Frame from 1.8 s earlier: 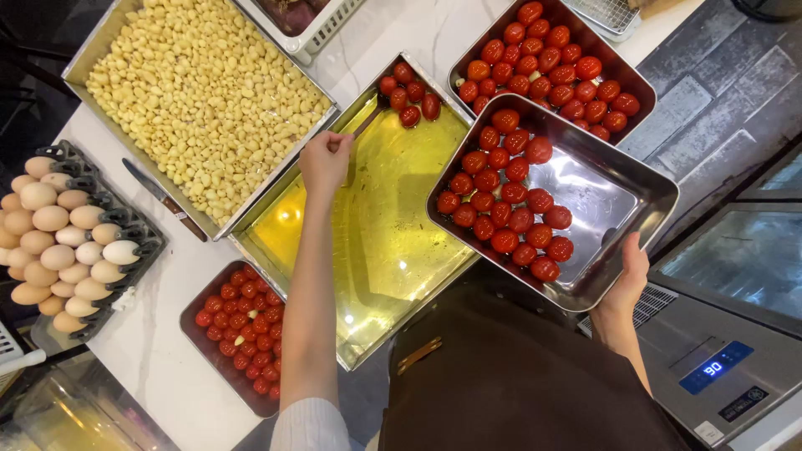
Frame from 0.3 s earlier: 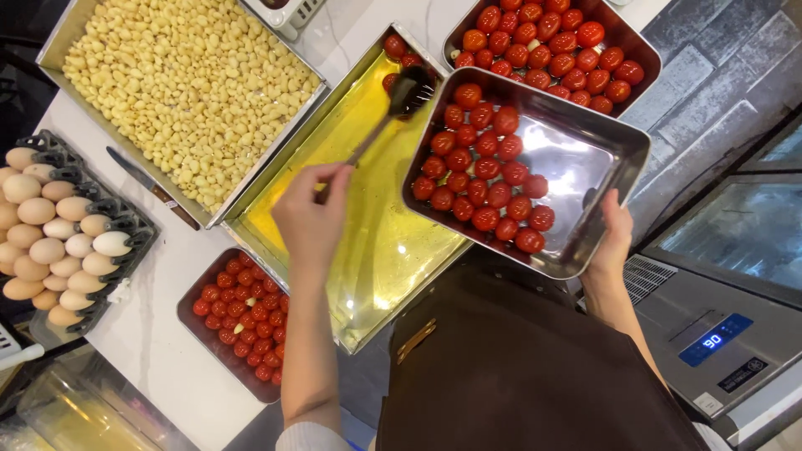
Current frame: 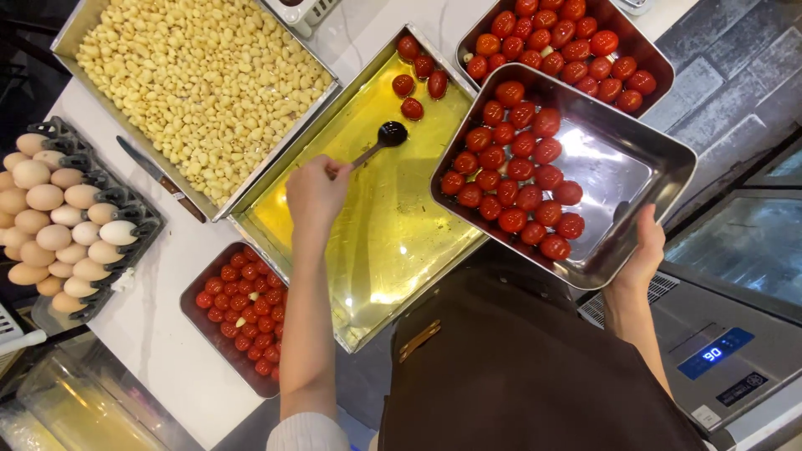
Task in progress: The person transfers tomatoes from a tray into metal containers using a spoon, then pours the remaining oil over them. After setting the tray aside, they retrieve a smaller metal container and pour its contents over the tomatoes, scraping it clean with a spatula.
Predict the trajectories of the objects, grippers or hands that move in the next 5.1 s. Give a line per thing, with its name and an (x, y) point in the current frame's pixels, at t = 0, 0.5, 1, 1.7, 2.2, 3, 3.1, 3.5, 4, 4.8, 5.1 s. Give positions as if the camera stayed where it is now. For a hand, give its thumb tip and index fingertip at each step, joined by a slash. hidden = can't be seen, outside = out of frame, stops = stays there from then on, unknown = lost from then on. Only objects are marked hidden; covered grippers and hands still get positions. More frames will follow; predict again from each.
black slotted spoon with wooden handle: (372, 149) (401, 112) (402, 115) (481, 167) (437, 157) (368, 102) (379, 100) (385, 98) (383, 110) (442, 125) (418, 137)
steel container partly filled with tomatoes: (564, 177) (569, 177) (569, 175) (513, 181) (531, 170) (564, 194) (565, 195) (561, 190) (522, 172) (489, 189) (487, 175)
left hand: (349, 165)/(339, 173) (382, 128)/(372, 137) (375, 138)/(367, 142) (444, 192)/(434, 188) (393, 183)/(389, 180) (346, 114)/(334, 120) (355, 113)/(344, 119) (365, 115)/(359, 120) (356, 131)/(351, 132) (398, 153)/(389, 148) (371, 161)/(369, 159)
right hand: (656, 207)/(632, 210) (660, 211)/(633, 210) (657, 209)/(636, 209) (594, 195)/(578, 197) (619, 192)/(597, 197) (654, 224)/(631, 223) (654, 226)/(628, 225) (650, 217)/(632, 215) (606, 184)/(590, 183) (576, 181)/(559, 180) (572, 173)/(555, 177)

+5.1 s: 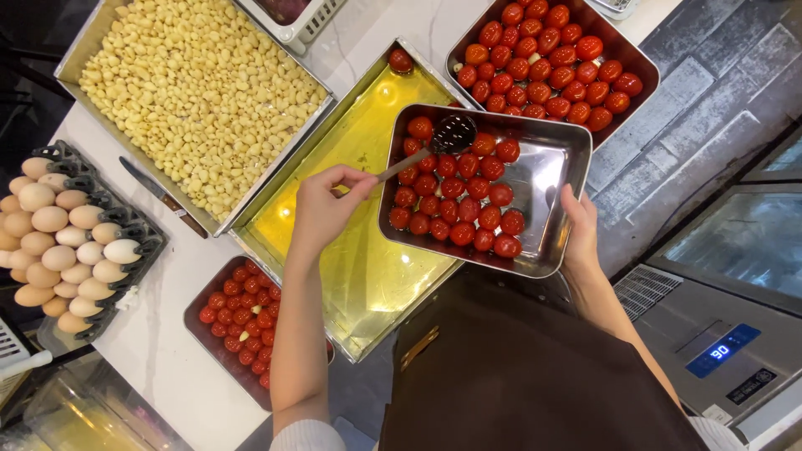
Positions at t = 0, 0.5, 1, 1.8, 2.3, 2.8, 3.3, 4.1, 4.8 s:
black slotted spoon with wooden handle: (416, 158) (351, 110) (375, 107) (445, 185) (430, 174) (379, 148) (416, 147) (468, 194) (472, 200)
steel container partly filled with tomatoes: (486, 190) (518, 200) (526, 202) (476, 185) (496, 190) (597, 227) (610, 248) (659, 252) (669, 240)
oblong red cherry tomato: (450, 118) (450, 118) (450, 118) (450, 118) (450, 118) (450, 118) (459, 128) (516, 178) (514, 180)
round red cherry tomato: (400, 60) (400, 60) (399, 69) (489, 162) hidden hidden hidden hidden hidden
left hand: (371, 183)/(369, 180) (333, 120)/(323, 129) (358, 126)/(352, 131) (411, 203)/(404, 198) (389, 206)/(386, 198) (358, 169)/(348, 174) (397, 161)/(388, 170) (448, 212)/(438, 212) (444, 214)/(437, 213)
right hand: (570, 187)/(553, 191) (607, 205)/(587, 206) (616, 212)/(595, 211) (556, 181)/(539, 177) (576, 191)/(562, 199) (691, 252)/(664, 242) (703, 283)/(678, 265) (744, 314)/(721, 279) (758, 303)/(728, 274)

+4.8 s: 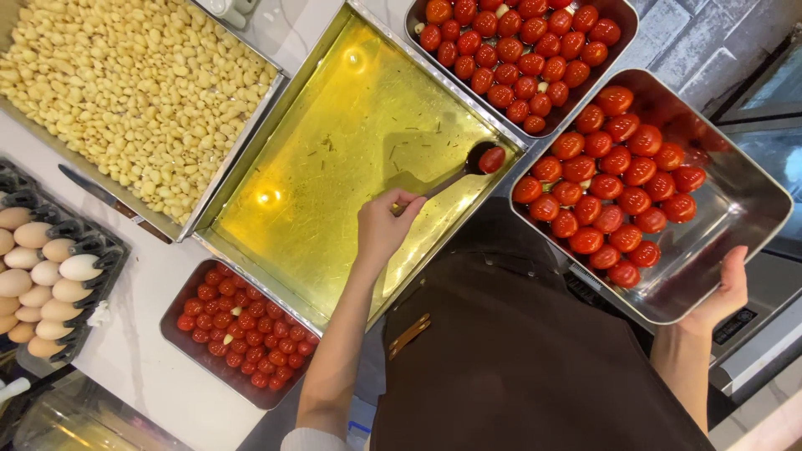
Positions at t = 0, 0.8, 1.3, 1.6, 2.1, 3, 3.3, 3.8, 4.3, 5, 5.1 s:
black slotted spoon with wooden handle: (449, 182) (469, 187) (390, 237) (313, 376) (258, 447) (268, 398) (249, 422) (258, 412) stops
steel container partly filled with tomatoes: (650, 197) (487, 145) (409, 182) (325, 295) (227, 416) (225, 382) stops
oblong red cherry tomato: (491, 159) (532, 167) (465, 174) (344, 269) (176, 420) hidden hidden hidden hidden hidden hidden
left hand: (422, 201)/(414, 200) (445, 221)/(431, 220) (360, 315)/(348, 313) outside outside outside outside outside (335, 347)/(340, 345) (338, 332)/(349, 336) (343, 331)/(354, 335)
right hand: (744, 253)/(712, 227) (590, 135)/(567, 154) (472, 143)/(456, 152) (317, 248)/(320, 260) (149, 420)/(180, 401) (68, 397)/(83, 382) (245, 265)/(238, 248) (493, 172)/(506, 156) (402, 30)/(397, 23) (527, 55)/(525, 45) (580, 105)/(584, 102)

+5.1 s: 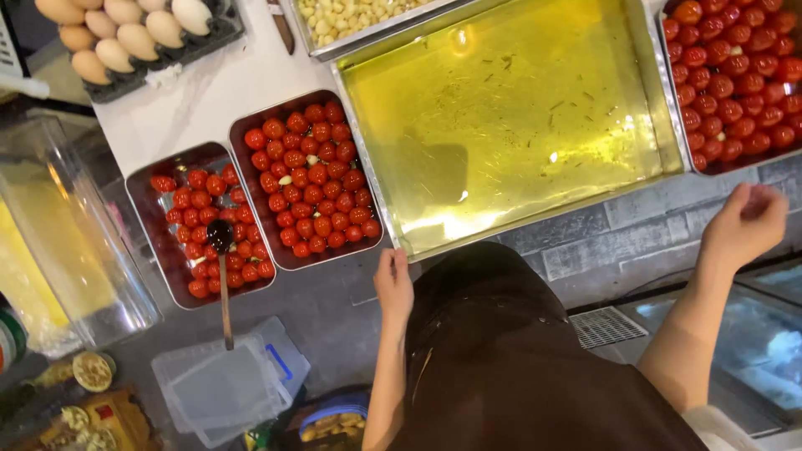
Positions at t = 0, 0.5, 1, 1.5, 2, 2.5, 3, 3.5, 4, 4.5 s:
large metal tray of oil: (506, 120) (506, 120) (545, 119) (569, 135) (565, 128) (589, 138) (608, 127) (577, 103) (574, 115) (570, 128)
left hand: (400, 251)/(402, 261) (398, 254)/(400, 267) (423, 229)/(431, 238) (442, 244)/(443, 247) (422, 222)/(434, 240) (430, 242)/(445, 261) (423, 233)/(437, 258) (396, 210)/(412, 234) (411, 246)/(430, 265) (416, 266)/(438, 279)
right hand: (738, 195)/(742, 195) (734, 168)/(705, 166) (725, 137)/(689, 151) (721, 134)/(692, 148) (700, 139)/(682, 151) (731, 148)/(708, 168) (774, 145)/(747, 164) (752, 118)/(728, 135) (765, 114)/(738, 132) (772, 108)/(753, 126)

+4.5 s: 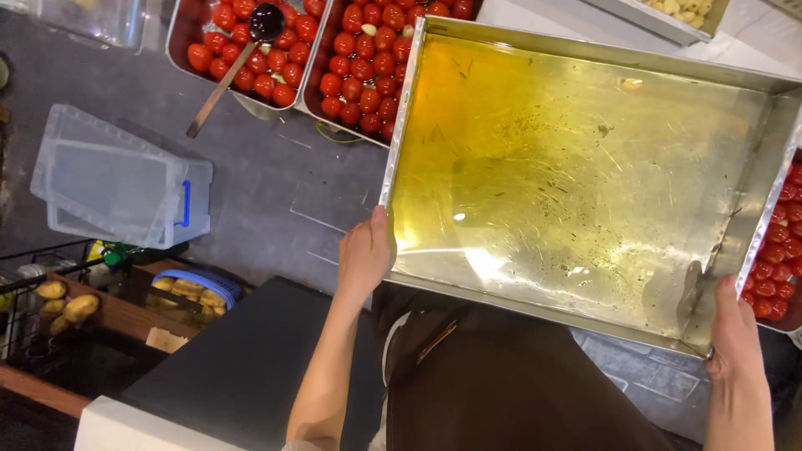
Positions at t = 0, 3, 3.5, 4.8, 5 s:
large metal tray of oil: (586, 182) (609, 216) (594, 205) (596, 231) (598, 245)
left hand: (378, 207)/(387, 234) (390, 223)/(401, 242) (382, 223)/(392, 243) (406, 222)/(408, 239) (413, 227)/(413, 247)
right hand: (731, 277)/(705, 283) outside/(781, 322) (757, 308)/(723, 308) (705, 341)/(677, 337) (699, 355)/(670, 354)

